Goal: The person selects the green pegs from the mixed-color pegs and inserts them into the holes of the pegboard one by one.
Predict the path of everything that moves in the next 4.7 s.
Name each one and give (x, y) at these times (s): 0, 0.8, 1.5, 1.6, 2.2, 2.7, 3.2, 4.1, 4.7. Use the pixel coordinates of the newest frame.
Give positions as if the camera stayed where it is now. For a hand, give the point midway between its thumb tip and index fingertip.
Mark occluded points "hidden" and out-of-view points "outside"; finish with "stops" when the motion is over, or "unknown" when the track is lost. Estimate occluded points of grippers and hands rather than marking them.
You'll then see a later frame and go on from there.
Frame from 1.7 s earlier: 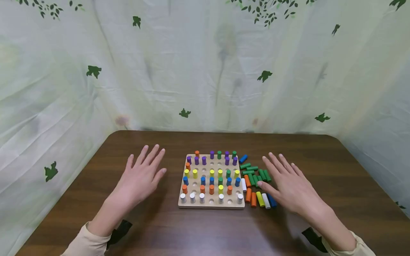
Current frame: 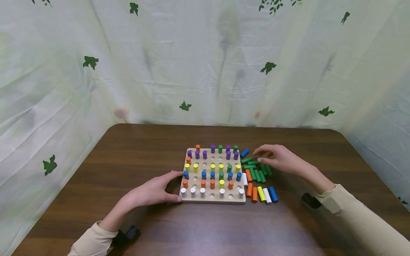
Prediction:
green peg: (254, 162) (253, 163) (256, 157) (256, 156) (249, 148) (241, 144) (230, 140) (213, 139) (205, 145)
right hand: (250, 158) (249, 163) (252, 157) (251, 156) (244, 149) (234, 142) (224, 137) (208, 138) (200, 143)

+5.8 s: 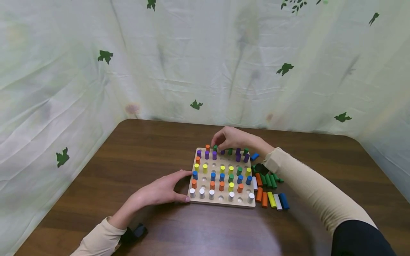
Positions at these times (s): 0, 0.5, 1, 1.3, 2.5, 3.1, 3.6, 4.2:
green peg: (259, 166) (259, 166) (259, 166) (259, 166) (259, 166) (258, 165) (257, 164) (258, 156)
right hand: (209, 149) (211, 144) (225, 145) (236, 148) (250, 168) (249, 167) (248, 166) (250, 158)

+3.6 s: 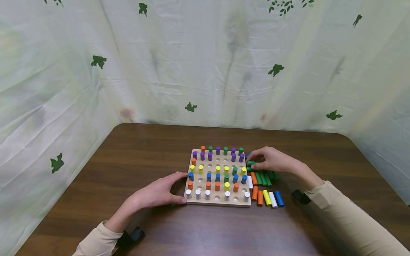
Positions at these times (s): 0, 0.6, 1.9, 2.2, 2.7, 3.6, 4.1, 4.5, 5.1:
green peg: (250, 164) (251, 156) (237, 147) (233, 149) (226, 152) (219, 155) stops
right hand: (243, 165) (244, 157) (230, 148) (226, 148) (220, 150) (213, 154) (213, 155) (214, 153) (227, 153)

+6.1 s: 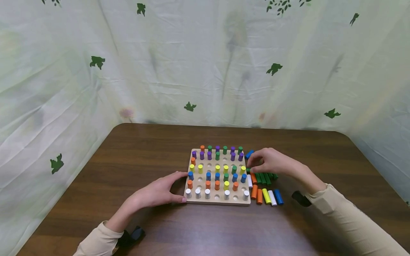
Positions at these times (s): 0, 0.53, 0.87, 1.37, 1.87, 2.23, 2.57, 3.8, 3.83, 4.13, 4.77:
green peg: (249, 170) (249, 169) (248, 165) (247, 155) (243, 154) (242, 159) (242, 161) stops
right hand: (243, 170) (241, 169) (242, 166) (242, 155) (237, 155) (236, 159) (237, 162) (240, 160) (241, 160) (245, 159) (260, 163)

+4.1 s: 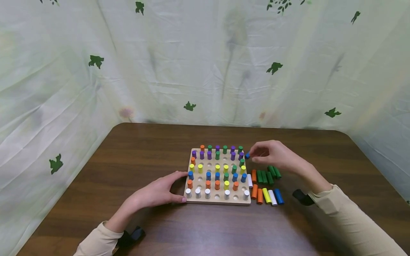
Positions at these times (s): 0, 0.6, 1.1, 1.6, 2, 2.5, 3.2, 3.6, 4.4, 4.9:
green peg: (277, 172) (277, 172) (277, 172) (274, 170) (273, 169) (268, 161) (251, 155) (240, 156) (227, 159) (226, 161)
right hand: (245, 159) (260, 162) (268, 167) (267, 169) (265, 166) (260, 161) (245, 155) (235, 156) (221, 159) (220, 161)

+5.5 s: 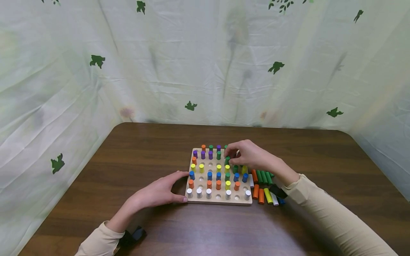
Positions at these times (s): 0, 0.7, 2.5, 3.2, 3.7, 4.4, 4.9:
green peg: (271, 172) (271, 172) (268, 168) (263, 160) (254, 153) (238, 152) (225, 153)
right hand: (221, 161) (226, 158) (260, 168) (254, 160) (248, 155) (231, 151) (220, 152)

